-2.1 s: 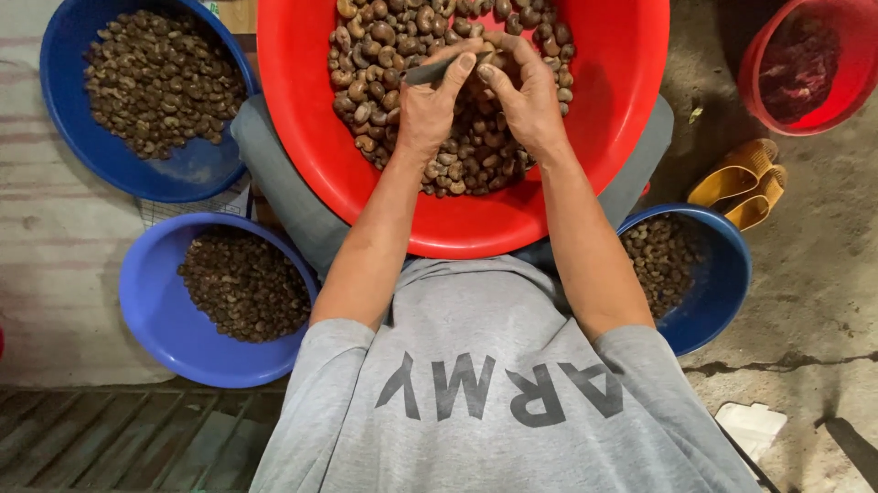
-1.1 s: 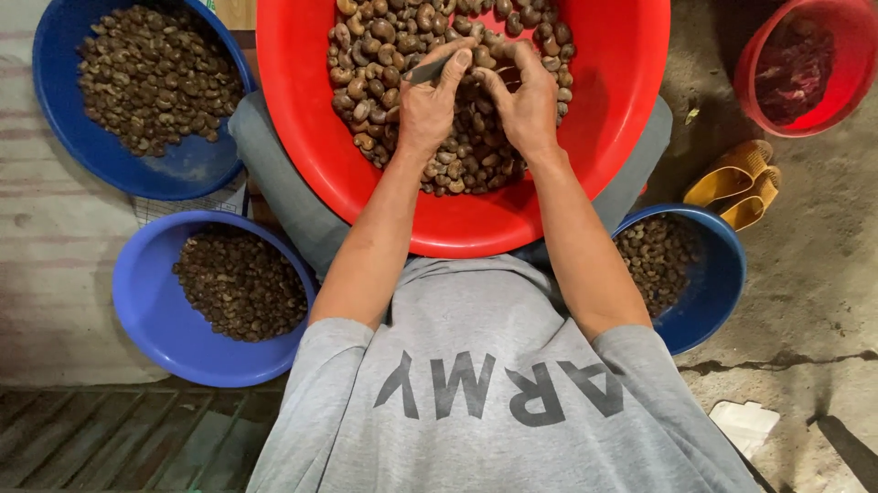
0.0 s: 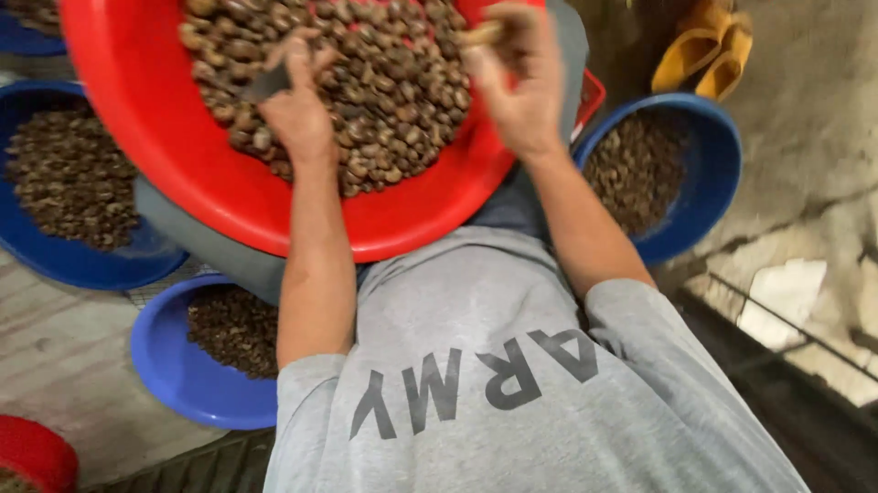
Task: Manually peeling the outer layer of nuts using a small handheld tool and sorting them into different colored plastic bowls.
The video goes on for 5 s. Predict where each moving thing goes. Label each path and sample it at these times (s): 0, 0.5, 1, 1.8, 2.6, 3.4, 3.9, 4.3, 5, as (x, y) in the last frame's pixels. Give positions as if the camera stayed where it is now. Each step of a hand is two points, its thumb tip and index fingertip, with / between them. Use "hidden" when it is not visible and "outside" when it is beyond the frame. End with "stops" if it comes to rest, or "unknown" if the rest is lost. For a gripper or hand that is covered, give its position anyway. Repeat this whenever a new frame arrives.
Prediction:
small grey peeling knife: (269, 82) (258, 89) (238, 87) (239, 89) (281, 77) (269, 75) (279, 72) (277, 79) (273, 79)
left hand: (296, 54)/(304, 39) (277, 60)/(279, 38) (242, 61)/(242, 33) (245, 57)/(248, 32) (310, 49)/(315, 24) (303, 41)/(313, 22) (309, 46)/(316, 28) stops
right hand: (483, 52)/(499, 16) (674, 116)/(693, 105) (351, 40)/(330, 16) (347, 64)/(337, 47) (349, 36)/(336, 6) (342, 38)/(327, 18) (347, 40)/(330, 17) (346, 34)/(331, 11) (341, 49)/(336, 14)

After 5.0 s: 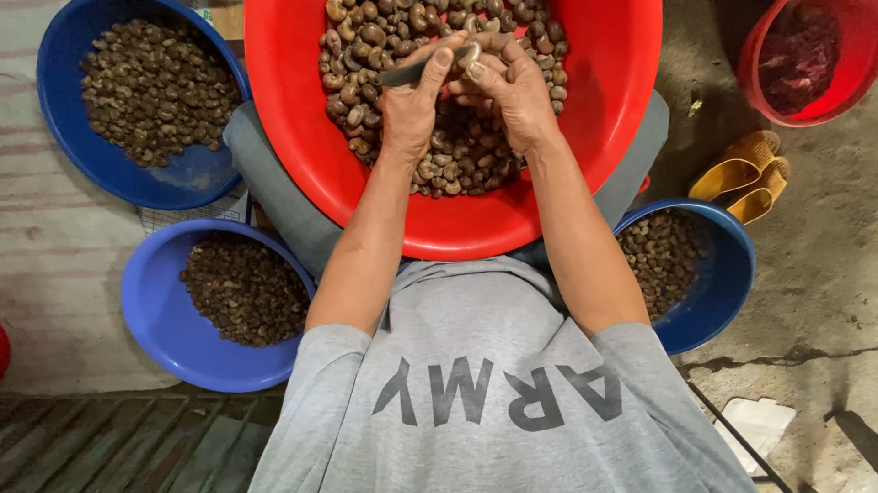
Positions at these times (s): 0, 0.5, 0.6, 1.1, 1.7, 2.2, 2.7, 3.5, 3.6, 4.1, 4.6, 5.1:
small grey peeling knife: (406, 74) (406, 71) (407, 72) (409, 72) (420, 71) (402, 70) (399, 69) (364, 71) (362, 70) (361, 65) (408, 69) (413, 71)
brown cashew nut: (468, 55) (468, 56) (467, 57) (473, 60) (474, 64) (527, 68) hidden hidden hidden hidden hidden hidden
left hand: (449, 59)/(460, 42) (445, 54)/(457, 38) (447, 55)/(457, 39) (450, 59)/(458, 43) (461, 63)/(469, 52) (434, 53)/(439, 46) (430, 57)/(434, 48) (385, 49)/(397, 31) (381, 47)/(394, 29) (386, 40)/(399, 25) (445, 54)/(458, 40) (447, 58)/(460, 44)
right hand: (470, 70)/(474, 40) (468, 71)/(474, 46) (469, 71)/(476, 45) (467, 75)/(473, 47) (468, 78)/(476, 42) (518, 86)/(542, 53) (671, 213)/(675, 217) (483, 37)/(477, 19) (463, 37)/(448, 12) (440, 40)/(443, 15) (477, 62)/(473, 39) (478, 65)/(474, 38)

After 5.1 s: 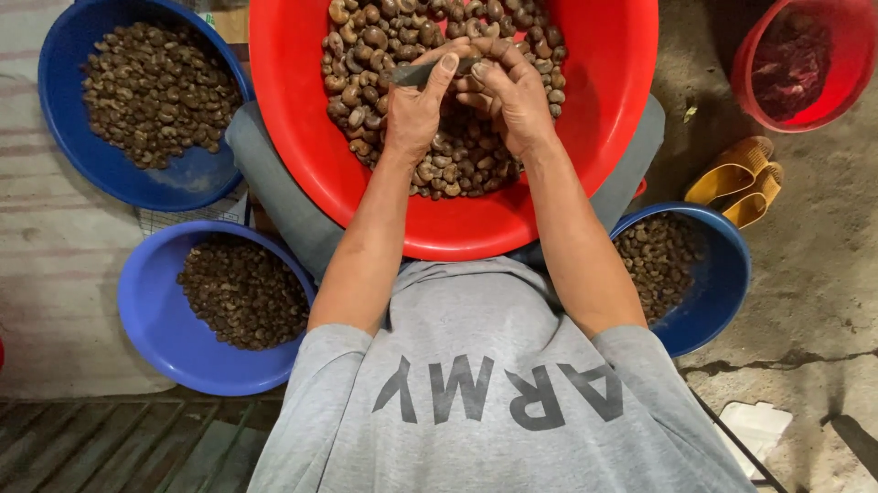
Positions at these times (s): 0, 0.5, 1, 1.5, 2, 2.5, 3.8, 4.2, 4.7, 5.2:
brown cashew nut: (469, 64) (470, 58) (478, 70) (494, 65) hidden hidden hidden hidden hidden hidden
left hand: (451, 61)/(464, 48) (447, 58)/(456, 40) (462, 69)/(471, 61) (447, 62)/(455, 49) (432, 63)/(441, 55) (431, 66)/(439, 56) (457, 70)/(469, 60) (462, 71)/(472, 58) (466, 75)/(480, 66) (464, 73)/(478, 67)
right hand: (481, 69)/(478, 43) (477, 69)/(475, 43) (471, 82)/(475, 50) (491, 80)/(498, 50) (684, 202)/(696, 201) (685, 147)/(710, 132) (488, 81)/(488, 54) (481, 81)/(493, 57) (482, 84)/(492, 67) (480, 88)/(492, 57)

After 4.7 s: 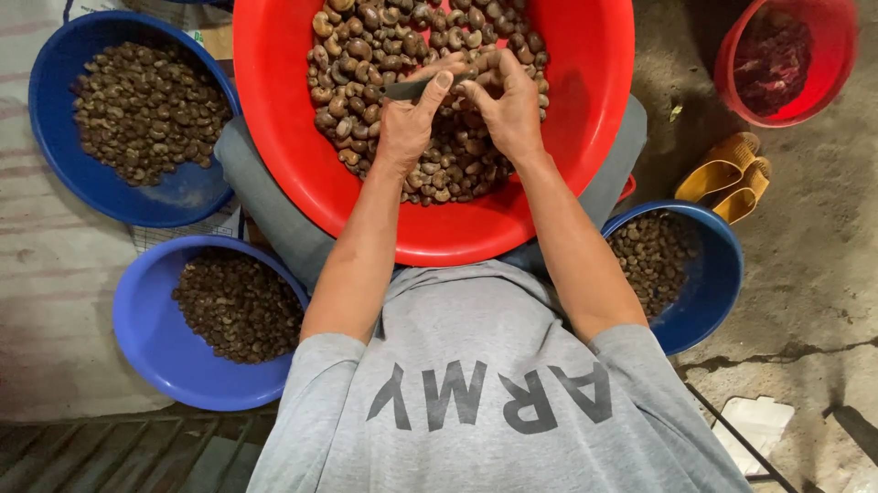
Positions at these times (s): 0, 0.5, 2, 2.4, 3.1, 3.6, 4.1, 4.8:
brown cashew nut: (466, 74) (463, 77) (465, 75) (493, 66) hidden hidden hidden hidden
left hand: (448, 78)/(462, 70) (445, 77)/(460, 71) (442, 76)/(452, 62) (436, 72)/(444, 58) stops
right hand: (466, 87)/(475, 70) (464, 92)/(474, 61) (465, 86)/(465, 63) (492, 80)/(498, 60) (669, 245)/(675, 245) (570, 87)/(569, 67) (507, 76)/(509, 49) (490, 68)/(492, 48)

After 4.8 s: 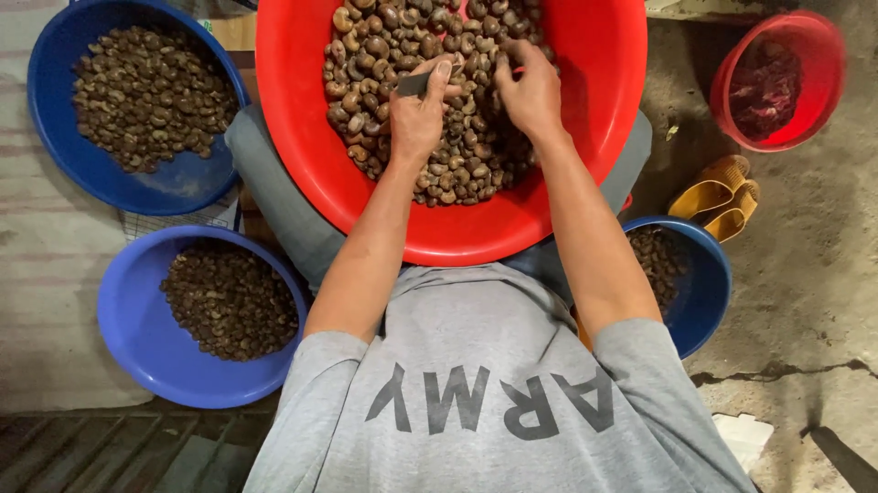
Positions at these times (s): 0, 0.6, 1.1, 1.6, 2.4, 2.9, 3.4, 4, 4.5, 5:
brown cashew nut: (510, 59) (475, 72) (479, 76) (477, 80) (470, 77) (474, 68) (474, 68) (689, 114) hidden hidden
left hand: (445, 68)/(449, 55) (459, 75)/(469, 60) (459, 74)/(468, 61) (462, 75)/(469, 64) (463, 78)/(467, 65) (455, 70)/(463, 54) (460, 72)/(469, 56) (449, 71)/(451, 60) (447, 79)/(450, 69) (450, 84)/(453, 73)
right hand: (500, 67)/(502, 47) (476, 81)/(477, 54) (470, 88)/(478, 60) (466, 90)/(477, 64) (462, 91)/(469, 59) (483, 75)/(471, 51) (486, 77)/(472, 52) (675, 125)/(694, 98) (679, 228)/(700, 218) (541, 68)/(541, 54)

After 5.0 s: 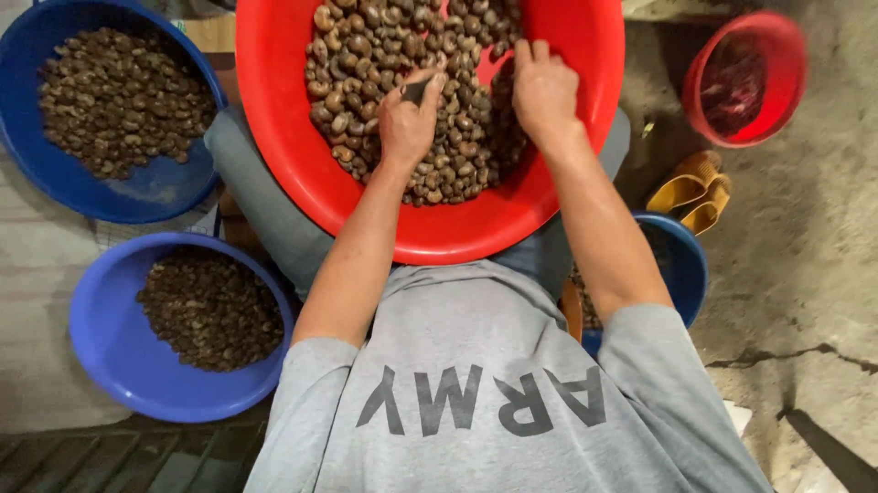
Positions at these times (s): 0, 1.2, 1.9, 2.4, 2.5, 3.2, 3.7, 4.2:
left hand: (437, 81)/(440, 70) (441, 80)/(441, 72) (457, 80)/(463, 67) (463, 85)/(470, 74) (461, 86)/(466, 73) (457, 81)/(463, 67) stops
right hand: (525, 65)/(526, 51) (504, 79)/(516, 49) (477, 91)/(469, 65) (478, 86)/(468, 58) (473, 93)/(465, 60) (467, 91)/(466, 68) stops

